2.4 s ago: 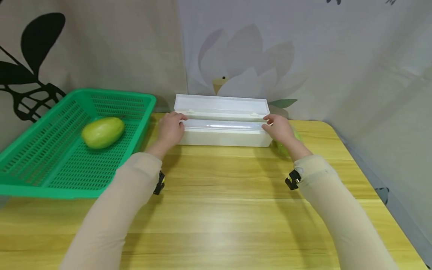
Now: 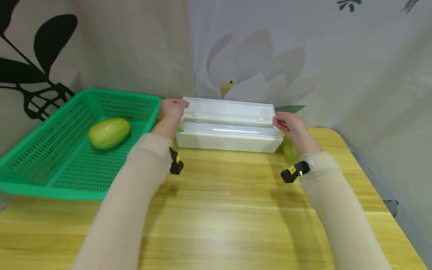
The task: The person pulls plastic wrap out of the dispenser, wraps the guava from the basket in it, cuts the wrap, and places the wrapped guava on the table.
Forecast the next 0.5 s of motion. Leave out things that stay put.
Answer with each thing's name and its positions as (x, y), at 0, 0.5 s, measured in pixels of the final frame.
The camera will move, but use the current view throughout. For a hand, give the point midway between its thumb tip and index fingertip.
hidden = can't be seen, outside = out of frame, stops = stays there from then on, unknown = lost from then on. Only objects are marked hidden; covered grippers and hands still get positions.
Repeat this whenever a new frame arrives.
right hand: (271, 114) (278, 107)

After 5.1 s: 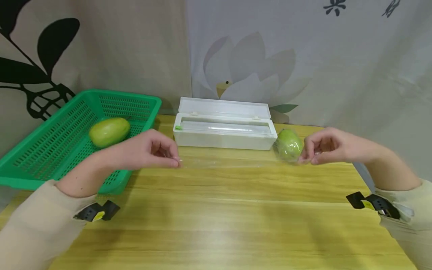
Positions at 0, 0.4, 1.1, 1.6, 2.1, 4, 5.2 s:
green guava with stem: (109, 132) (109, 132) (109, 132) (109, 132) (109, 132) (113, 132) (135, 91)
clear plastic wrap sheet: (235, 149) (229, 170) (225, 180) (225, 182) stops
left hand: (173, 166) (177, 198) (175, 218) (184, 185) (181, 183) (101, 128) (125, 88)
right hand: (307, 162) (287, 202) (271, 226) (256, 190) unknown

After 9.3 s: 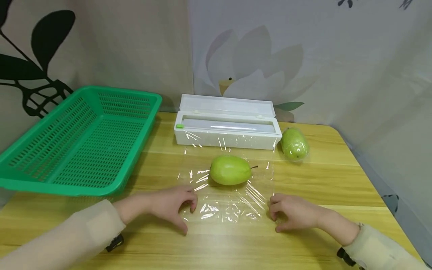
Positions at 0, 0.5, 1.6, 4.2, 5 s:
green guava with stem: (230, 170) (230, 170) (230, 170) (232, 163) (229, 160)
clear plastic wrap sheet: (227, 186) (228, 185) (230, 178) (233, 154) (229, 156)
left hand: (186, 222) (178, 217) (176, 207) (220, 166) (219, 161)
right hand: (272, 226) (272, 225) (279, 202) unknown

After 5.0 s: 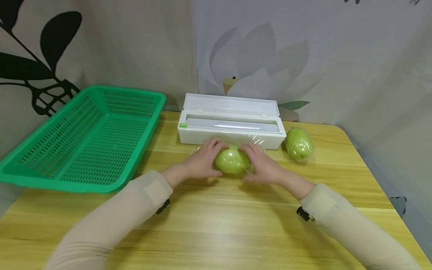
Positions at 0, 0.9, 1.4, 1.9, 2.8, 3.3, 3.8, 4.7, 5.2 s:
green guava with stem: (232, 160) (232, 154) (232, 151) stops
clear plastic wrap sheet: (232, 155) (232, 151) (231, 148) stops
left hand: (222, 160) (223, 153) (220, 151) (220, 149) (218, 144) (219, 144) (219, 147) (217, 149) (213, 145)
right hand: (236, 164) (236, 155) (237, 153) (236, 152) (238, 148) (237, 147) (238, 150) stops

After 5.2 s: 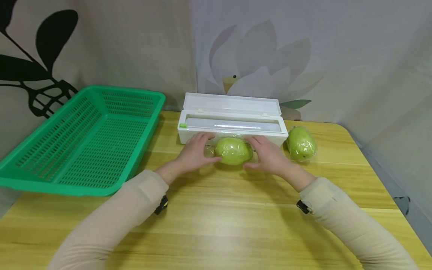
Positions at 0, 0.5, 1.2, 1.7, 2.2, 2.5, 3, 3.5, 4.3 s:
small green slide cutter: (183, 125) (183, 125) (183, 125) (183, 125) (184, 125) (185, 125) (187, 126) (191, 126) (203, 128)
left hand: (214, 145) (181, 121) (181, 125) stops
right hand: (239, 151) (238, 144) (200, 124) (184, 123) (181, 126) (183, 127) (186, 127) (190, 128) (201, 128)

